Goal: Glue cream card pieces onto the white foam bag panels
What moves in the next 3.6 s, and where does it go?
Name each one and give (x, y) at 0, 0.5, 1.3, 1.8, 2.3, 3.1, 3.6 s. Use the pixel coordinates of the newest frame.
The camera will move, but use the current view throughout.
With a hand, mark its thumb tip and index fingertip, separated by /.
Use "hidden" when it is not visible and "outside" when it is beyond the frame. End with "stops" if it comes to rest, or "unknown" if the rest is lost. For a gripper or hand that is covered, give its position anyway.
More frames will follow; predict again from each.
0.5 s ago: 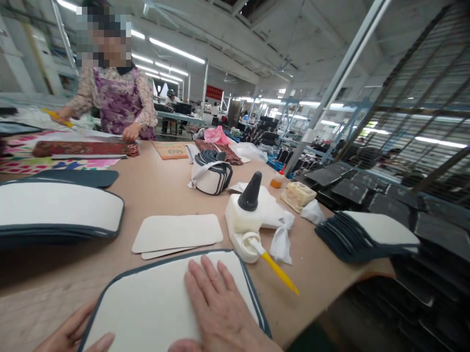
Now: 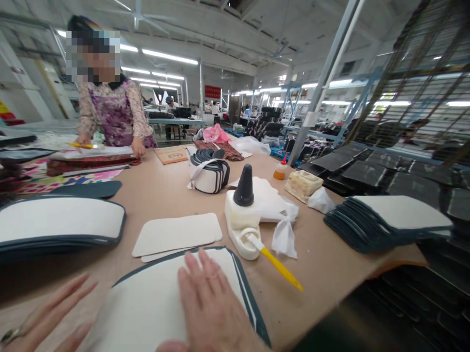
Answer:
cream card piece: (173, 308) (174, 317) (169, 318) (162, 295) (167, 310) (158, 324) (171, 324)
right hand: (154, 341)/(166, 277) outside/(132, 298) outside/(110, 306) (157, 333)/(185, 259) (216, 293)/(221, 251) (195, 300)/(205, 259) (133, 346)/(145, 291)

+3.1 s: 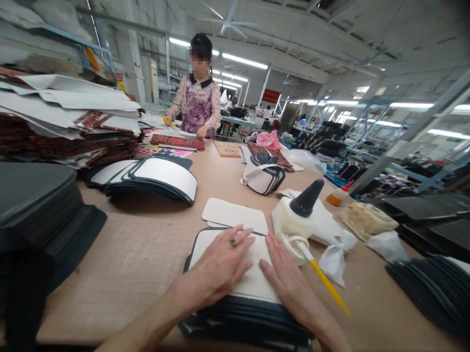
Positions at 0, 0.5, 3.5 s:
cream card piece: (236, 262) (246, 266) hidden
left hand: (240, 256)/(249, 239) (219, 267)/(224, 241) unknown
right hand: (260, 261)/(265, 238) (227, 265)/(230, 238) unknown

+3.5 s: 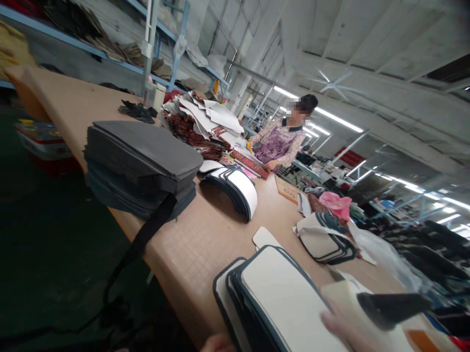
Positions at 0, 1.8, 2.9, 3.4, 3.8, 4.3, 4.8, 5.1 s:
stack of dark-edged white foam panels: hidden (254, 261) (271, 263) (300, 286) (307, 298) (312, 307) (297, 298) (298, 303)

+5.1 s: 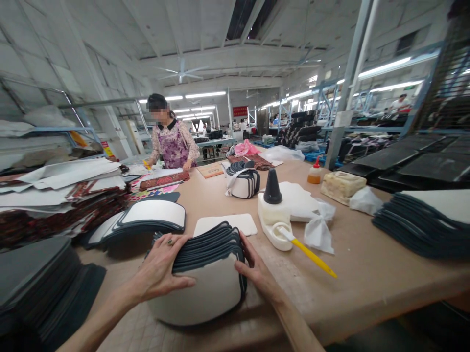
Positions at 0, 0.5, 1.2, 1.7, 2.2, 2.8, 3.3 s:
stack of dark-edged white foam panels: (202, 274) (198, 280) (191, 277) (185, 273) (180, 274) stops
left hand: (193, 281)/(193, 240) (192, 290)/(193, 236) (164, 297)/(162, 267) (163, 302)/(153, 276) (127, 298)/(143, 290) (139, 294)/(146, 297) (154, 266)/(148, 281)
right hand: (237, 263)/(241, 233) (192, 303)/(191, 234) (212, 273)/(205, 237) (213, 267)/(206, 234) (216, 259)/(206, 226) (209, 260)/(202, 227) (199, 267)/(197, 230)

